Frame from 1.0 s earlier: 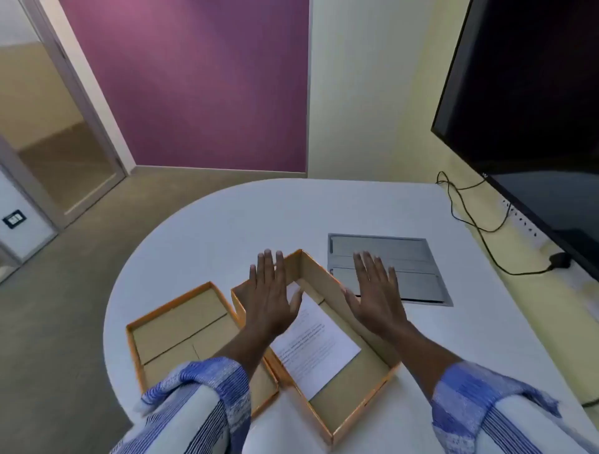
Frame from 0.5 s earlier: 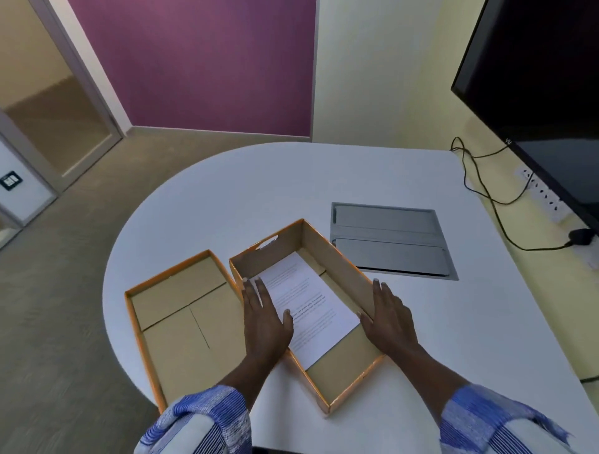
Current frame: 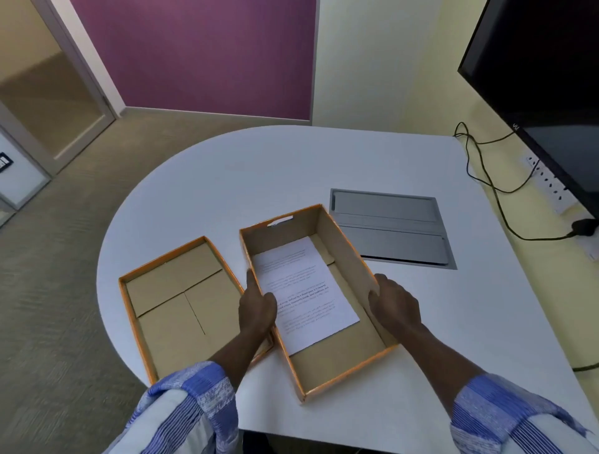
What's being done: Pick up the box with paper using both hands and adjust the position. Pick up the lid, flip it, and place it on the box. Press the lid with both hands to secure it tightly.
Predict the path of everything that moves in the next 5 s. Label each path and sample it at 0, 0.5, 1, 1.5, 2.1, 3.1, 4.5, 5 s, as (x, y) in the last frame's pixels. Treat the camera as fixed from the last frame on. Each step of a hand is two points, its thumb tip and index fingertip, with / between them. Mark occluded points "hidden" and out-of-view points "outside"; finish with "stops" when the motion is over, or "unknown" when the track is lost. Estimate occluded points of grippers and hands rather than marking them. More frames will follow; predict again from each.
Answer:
orange cardboard box with paper: (316, 300) (329, 310) (341, 354) stops
glossy orange box lid: (189, 314) (189, 314) (189, 314) (177, 322) (159, 297) (314, 272) (340, 321) (338, 317)
left hand: (265, 296)/(250, 268) (281, 286)/(280, 260) (226, 289)/(207, 279) (153, 351)/(133, 348) (112, 297)/(140, 305) (262, 261)/(255, 268) (307, 403)/(268, 330) (304, 399)/(263, 325)
right hand: (374, 291)/(377, 279) (387, 316)/(389, 309) (305, 288)/(324, 260) (211, 327)/(225, 295) (129, 313)/(146, 318) (370, 249)/(363, 259) (374, 402)/(391, 347) (373, 399)/(398, 333)

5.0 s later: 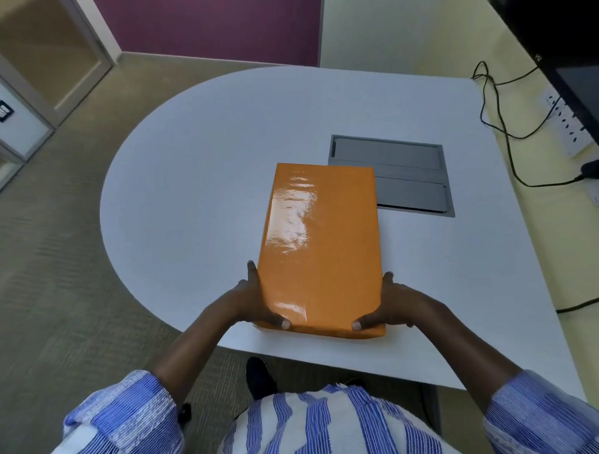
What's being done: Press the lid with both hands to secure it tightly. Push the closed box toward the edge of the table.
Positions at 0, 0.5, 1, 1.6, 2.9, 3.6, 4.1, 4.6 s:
orange cardboard box with paper: (321, 264) (321, 264) (305, 242) (275, 246) (495, 274) (536, 277) (560, 289) (544, 293)
glossy orange box lid: (323, 248) (322, 249) (323, 249) (306, 251) (470, 279) (515, 280) (549, 288) (559, 284)
left hand: (289, 322)/(254, 260) (315, 230)/(286, 190) (289, 217)/(264, 205) (252, 225)/(277, 236) (420, 241)/(421, 251) (453, 238)/(466, 247) (486, 243)/(494, 258) (455, 247)/(437, 249)
right hand: (354, 324)/(384, 270) (331, 222)/(359, 192) (358, 213)/(381, 213) (349, 228)/(346, 244) (524, 250)/(544, 253) (475, 249)/(497, 229) (506, 257)/(529, 236) (469, 252)/(490, 228)

